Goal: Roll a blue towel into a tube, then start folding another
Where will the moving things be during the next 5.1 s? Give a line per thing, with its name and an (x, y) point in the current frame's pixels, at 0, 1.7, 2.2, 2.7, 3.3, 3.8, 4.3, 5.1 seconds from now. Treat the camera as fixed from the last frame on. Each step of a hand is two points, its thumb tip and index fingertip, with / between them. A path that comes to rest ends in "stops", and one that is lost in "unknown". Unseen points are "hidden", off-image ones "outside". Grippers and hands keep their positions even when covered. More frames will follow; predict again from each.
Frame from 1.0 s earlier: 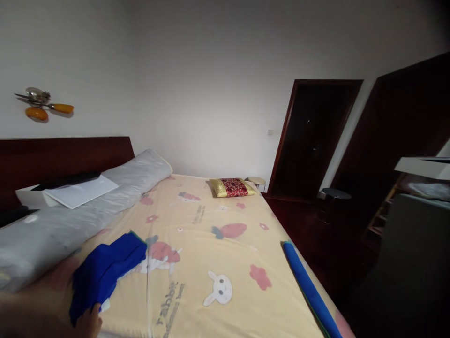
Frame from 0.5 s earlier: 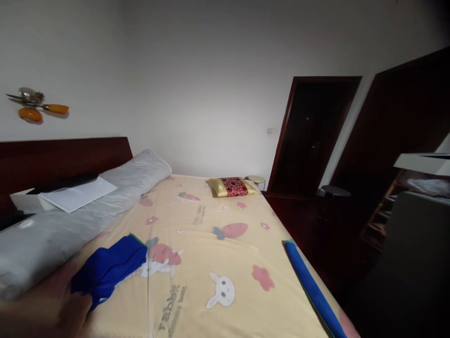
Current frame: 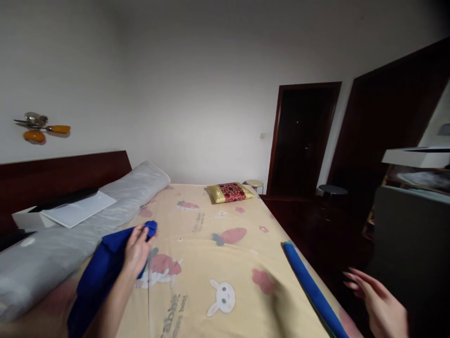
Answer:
blue towel with white tag: (121, 252) (237, 282) (226, 288) (229, 307) (232, 323) (228, 332) (230, 321) (224, 249)
left hand: (148, 226)/(145, 226) (153, 245)/(152, 243) (146, 256)/(141, 253) (150, 273)/(148, 279) (154, 294)/(144, 295) unknown
right hand: (356, 274)/(349, 270) (307, 290)/(296, 275) (316, 289)/(307, 282) (320, 309)/(317, 304) (335, 326)/(332, 325) outside (301, 295)/(310, 301) (307, 263)/(308, 265)

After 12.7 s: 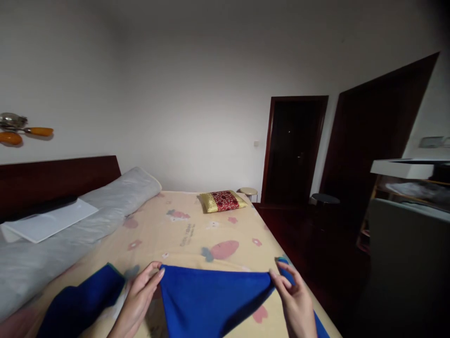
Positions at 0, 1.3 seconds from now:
blue towel with white tag: (211, 300) outside
left hand: (164, 269)/(164, 265) (151, 313)/(151, 315)

